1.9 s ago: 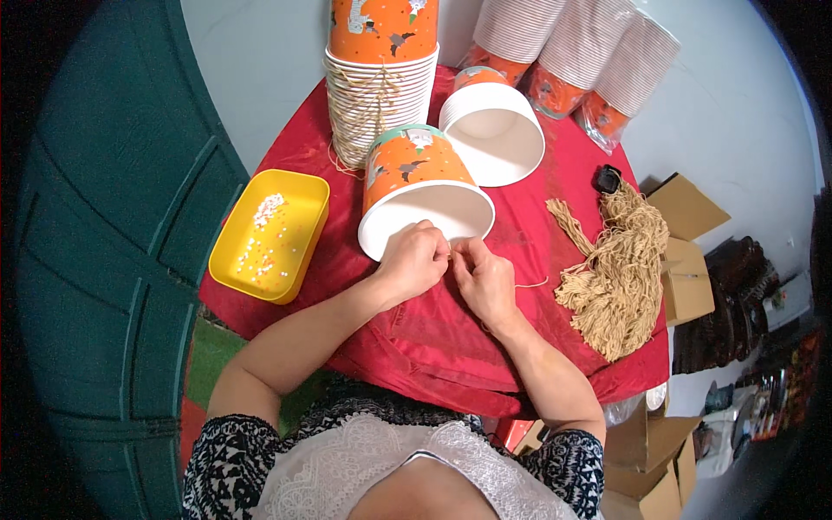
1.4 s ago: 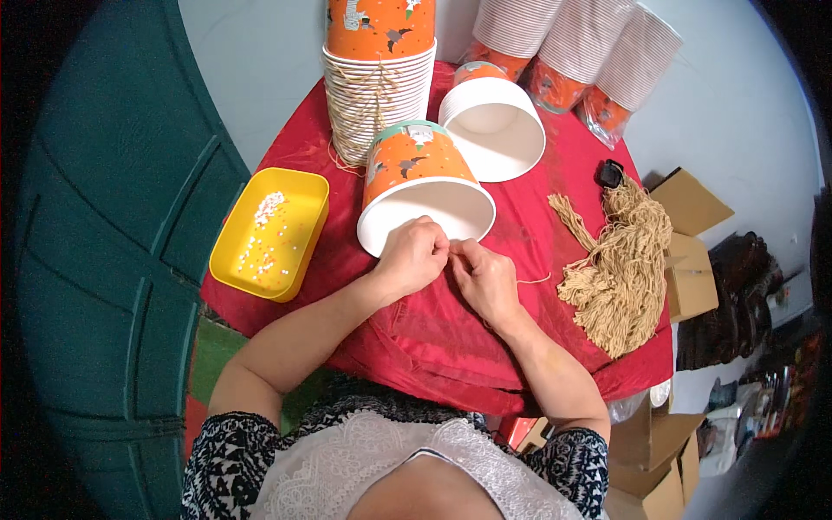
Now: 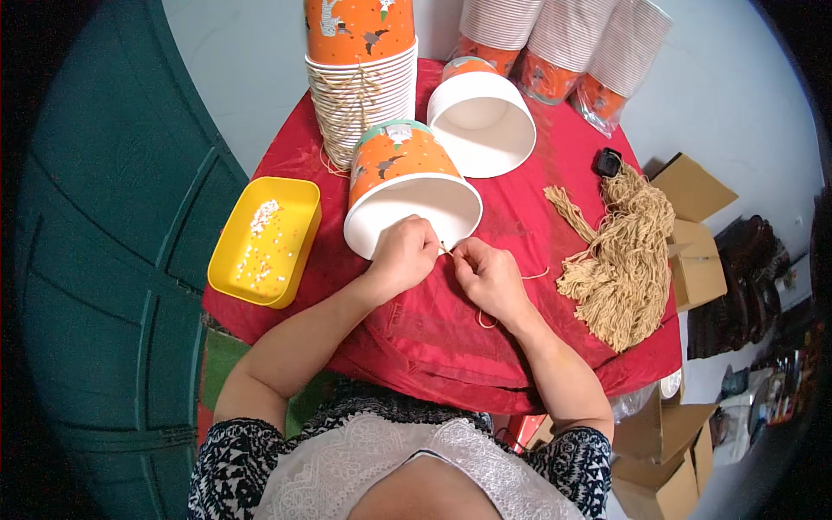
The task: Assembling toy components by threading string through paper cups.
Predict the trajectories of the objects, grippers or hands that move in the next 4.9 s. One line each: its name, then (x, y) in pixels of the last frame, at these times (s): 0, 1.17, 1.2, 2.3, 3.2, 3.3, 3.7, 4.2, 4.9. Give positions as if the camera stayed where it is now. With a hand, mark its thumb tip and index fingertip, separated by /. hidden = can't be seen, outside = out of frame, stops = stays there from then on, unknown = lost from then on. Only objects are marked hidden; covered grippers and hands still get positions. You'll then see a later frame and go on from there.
orange patterned paper bucket: (410, 186) (410, 188) (408, 189) (444, 264) (418, 246) stops
tan string: (487, 325) (480, 315) (480, 316) (529, 240) (490, 285) (488, 284) (484, 279) (487, 265) (481, 262)
left hand: (430, 241)/(428, 246) (432, 246)/(428, 251) (432, 248)/(429, 253) (371, 313)/(367, 310) (410, 363)/(426, 324) (432, 385)/(444, 348) (463, 366)/(463, 355) (432, 373)/(433, 373) (437, 335)/(413, 340)
right hand: (462, 260)/(459, 258) (460, 230)/(461, 241) (461, 229)/(461, 240) (540, 254)/(541, 227) (553, 339)/(525, 325) (554, 341)/(526, 327) (557, 334)/(528, 324) (454, 364)/(455, 338) (443, 345)/(445, 349)

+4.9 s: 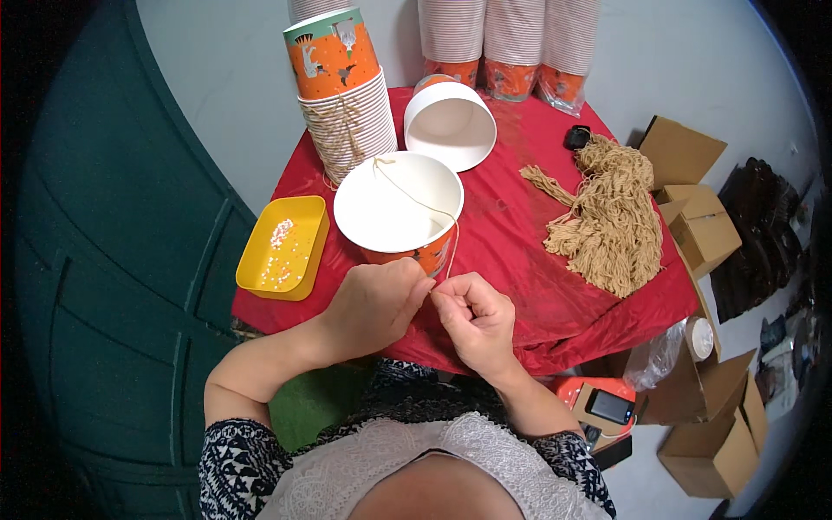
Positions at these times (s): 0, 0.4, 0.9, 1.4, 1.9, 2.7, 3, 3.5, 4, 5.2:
orange patterned paper bucket: (399, 214) (401, 212) (399, 208) (397, 208) (397, 208) (397, 209) (397, 208) (401, 211) (404, 212) (400, 187)
tan string: (452, 217) (448, 212) (444, 211) (443, 209) (445, 210) (443, 211) (442, 210) (445, 210) (448, 211) (413, 187)
left hand: (427, 285)/(407, 292) (399, 233)/(374, 250) (402, 243)/(385, 245) (423, 272)/(405, 291) (409, 289)/(403, 289) (385, 246)/(382, 247) (382, 241)/(377, 243) (403, 223)/(423, 209) (425, 246)/(422, 251) (417, 231)/(413, 237)
right hand: (436, 297)/(438, 300) (446, 273)/(452, 279) (443, 271)/(452, 278) (431, 287)/(437, 290) (424, 296)/(425, 296) (441, 269)/(448, 283) (439, 266)/(448, 278) (436, 257)/(445, 267) (436, 257)/(444, 265) (451, 237)/(455, 235)

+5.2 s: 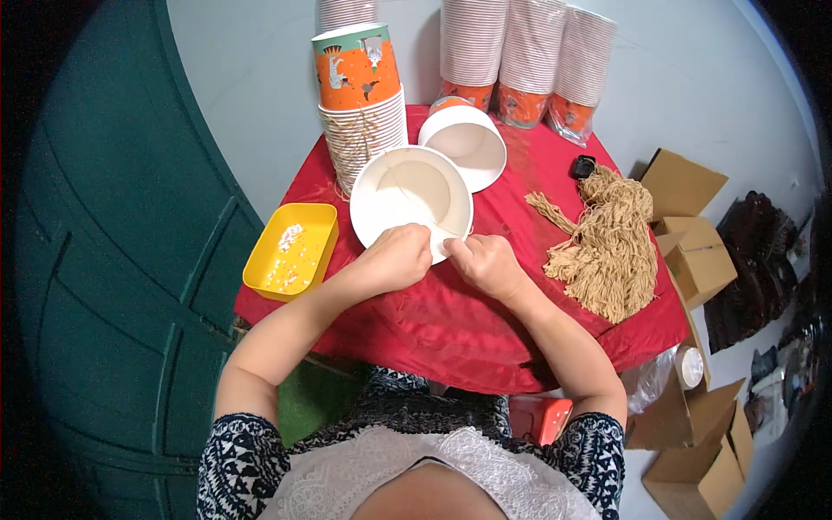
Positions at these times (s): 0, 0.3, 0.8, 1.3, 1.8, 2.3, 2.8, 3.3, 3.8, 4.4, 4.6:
orange patterned paper bucket: (411, 203) (416, 216) (416, 219) (419, 219) (416, 216) (406, 216) (412, 215) (416, 214) (411, 215) stops
tan string: (424, 204) (415, 228) (405, 235) (424, 257) (402, 231) (416, 260) (417, 260) (423, 261) (414, 251) (411, 255) (414, 259)
left hand: (424, 247)/(420, 252) (429, 264)/(425, 266) (440, 263)/(439, 273) (445, 269)/(445, 271) (438, 253)/(447, 251) (441, 256)/(440, 260) (442, 259)/(440, 260) (443, 261)/(438, 260) (435, 256)/(435, 260) (439, 256)/(434, 258) (443, 258)/(437, 261)
right hand: (456, 254)/(460, 253) (461, 262)/(460, 256) (462, 268)/(451, 252) (476, 266)/(464, 250) (432, 257)/(411, 237) (459, 244)/(454, 236) (451, 259)/(447, 252) (450, 256)/(452, 262) (449, 262)/(449, 267) (449, 258)/(449, 255) (449, 251)/(450, 250)

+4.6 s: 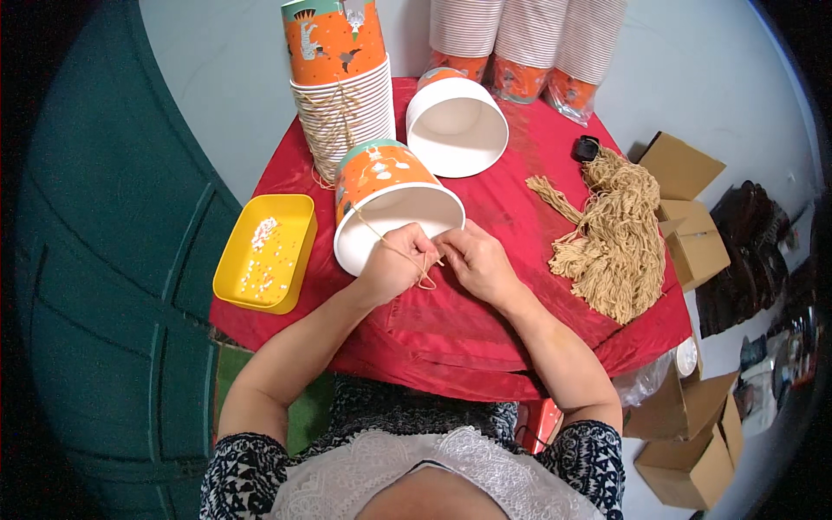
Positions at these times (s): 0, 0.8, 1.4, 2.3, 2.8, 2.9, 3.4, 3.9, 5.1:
tan string: (403, 255) (412, 249) (410, 250) (404, 251) (406, 247) (405, 247) (404, 237) stops
left hand: (436, 252)/(429, 256) (425, 248)/(428, 239) (425, 245)/(421, 242) (426, 248)/(422, 248) (419, 240)/(418, 241) (418, 240)/(417, 240) (418, 244)/(406, 244) (429, 244)/(422, 252) (425, 246)/(424, 252)
right hand: (443, 246)/(444, 244) (446, 247)/(436, 235) (445, 245)/(438, 234) (440, 251)/(442, 249) (450, 273)/(442, 262) (448, 273)/(442, 264) (444, 262)/(441, 260) (445, 265)/(438, 260) (441, 251)/(433, 241)

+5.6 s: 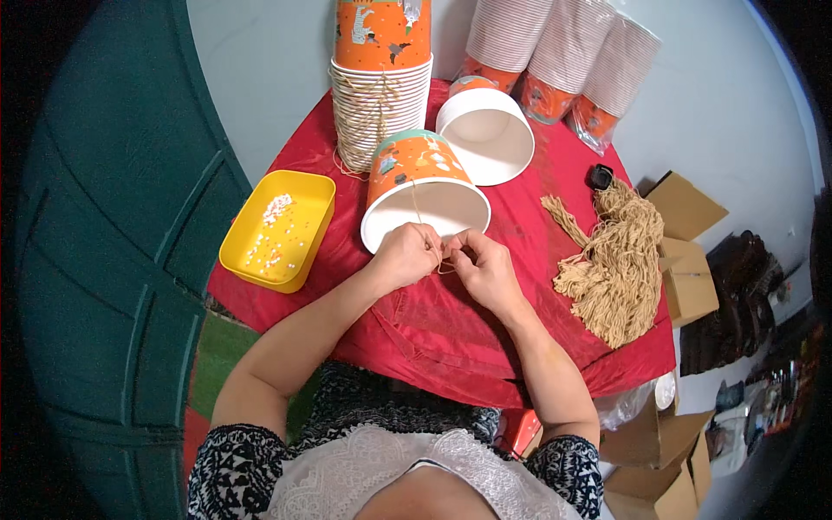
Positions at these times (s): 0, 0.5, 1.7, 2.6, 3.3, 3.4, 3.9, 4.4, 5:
left hand: (439, 254)/(435, 258) (436, 252)/(438, 255) (441, 256)/(440, 257) (449, 254)/(449, 256) (445, 249)/(447, 249) (445, 249)/(447, 249) (438, 248)/(451, 241) (440, 252)/(437, 251) (441, 254)/(437, 256)
right hand: (457, 252)/(454, 247) (471, 266)/(465, 263) (455, 259)/(454, 257) (460, 250)/(461, 243) (458, 256)/(457, 252) stops

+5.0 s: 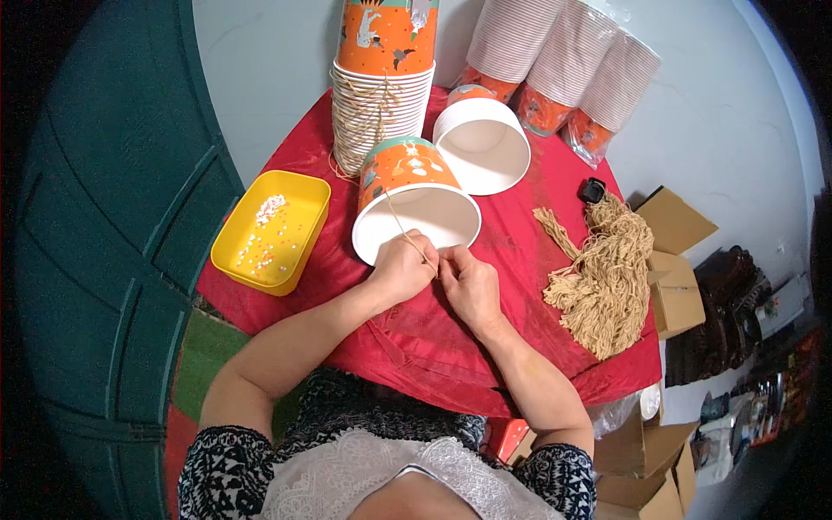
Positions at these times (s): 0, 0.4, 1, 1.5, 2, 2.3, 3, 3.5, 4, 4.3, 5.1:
orange patterned paper bucket: (413, 199) (413, 198) (415, 198) (420, 198) (414, 199) (410, 197) (401, 196) (416, 195) (424, 200) (425, 204) (381, 342)
tan string: (420, 252) (418, 250) (419, 251) (421, 256) (416, 255) (412, 252) (411, 251) (417, 250) (417, 228) (418, 236) (411, 399)
left hand: (432, 262)/(428, 264) (430, 260)/(427, 261) (432, 258)/(428, 259) (429, 267)/(426, 265) (426, 257)/(423, 261) (419, 258)/(419, 261) (412, 249)/(409, 255) (420, 256)/(414, 256) (424, 255)/(418, 256) (421, 275)/(420, 266) (277, 297)/(287, 300)
right hand: (445, 260)/(447, 259) (442, 266)/(444, 261) (444, 262)/(440, 265) (444, 262)/(441, 270) (445, 263)/(441, 264) (447, 266)/(445, 265) (447, 272)/(442, 267) (445, 277)/(439, 276) (456, 250)/(459, 277) (466, 243)/(459, 267) (456, 350)/(449, 361)

